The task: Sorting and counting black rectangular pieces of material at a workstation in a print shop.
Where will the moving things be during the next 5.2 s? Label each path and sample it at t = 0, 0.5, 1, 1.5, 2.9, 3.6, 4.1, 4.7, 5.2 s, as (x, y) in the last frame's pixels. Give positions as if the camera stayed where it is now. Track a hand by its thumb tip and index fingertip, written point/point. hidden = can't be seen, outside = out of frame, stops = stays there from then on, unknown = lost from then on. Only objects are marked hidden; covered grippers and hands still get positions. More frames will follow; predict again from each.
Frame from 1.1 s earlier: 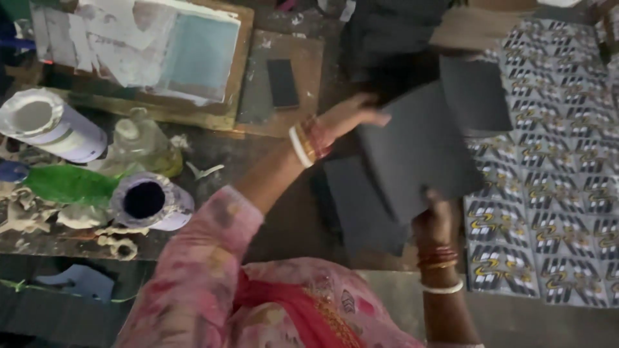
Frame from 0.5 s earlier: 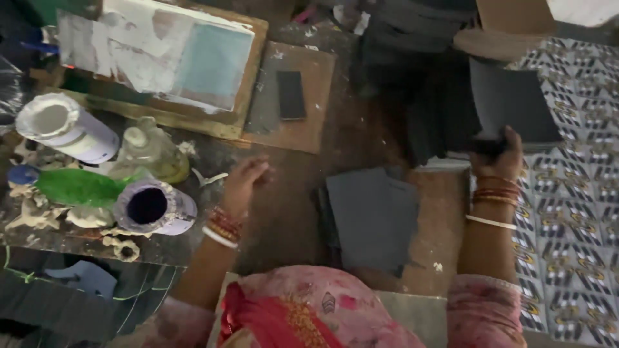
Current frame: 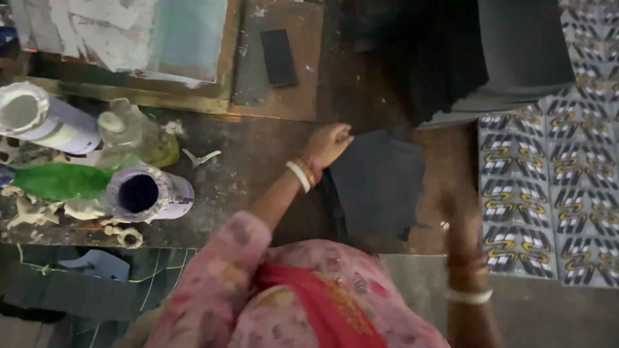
bundle of black sheets: (375, 184) (375, 190) (358, 204) (271, 200) (276, 183) (508, 71) (525, 23) (543, 38) (543, 38)
bundle of black sheets: hidden hidden (367, 172) (367, 172) (367, 172) (367, 172) (367, 172) (367, 172) (388, 188)
left hand: (352, 137)/(348, 126) (379, 158)/(360, 140) (326, 208)/(324, 172) (268, 222)/(233, 185) (269, 193)/(254, 172) (391, 72)/(391, 24) (280, 163)/(280, 157) (373, 132)/(355, 130) (358, 182)/(355, 160)
right hand: (465, 193)/(464, 188) (369, 245)/(380, 225) (385, 230)/(397, 211) (323, 200)/(326, 168) (317, 179)/(314, 156) (505, 129)/(508, 105) (526, 56)/(518, 52) (408, 226)/(402, 216) (386, 212)/(383, 208)

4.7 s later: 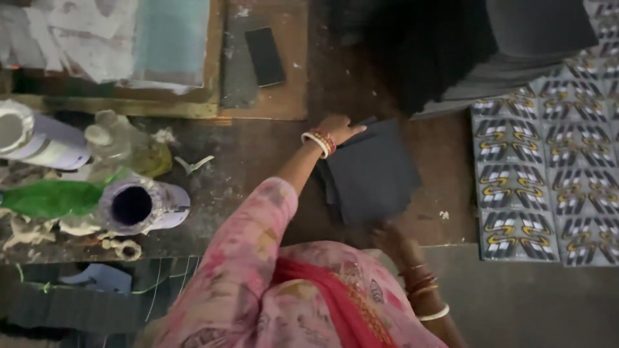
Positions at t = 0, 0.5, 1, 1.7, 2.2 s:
bundle of black sheets: (370, 174) (379, 194) (353, 183) (346, 191) (347, 183)
left hand: (364, 130)/(345, 128) (351, 183)/(347, 160) (325, 184)/(316, 142) (338, 183)/(309, 135) (345, 177)/(327, 146)
right hand: (405, 223)/(399, 213) (382, 211)/(379, 207) (389, 177)/(409, 154) (379, 183)/(415, 142) (375, 186)/(394, 156)

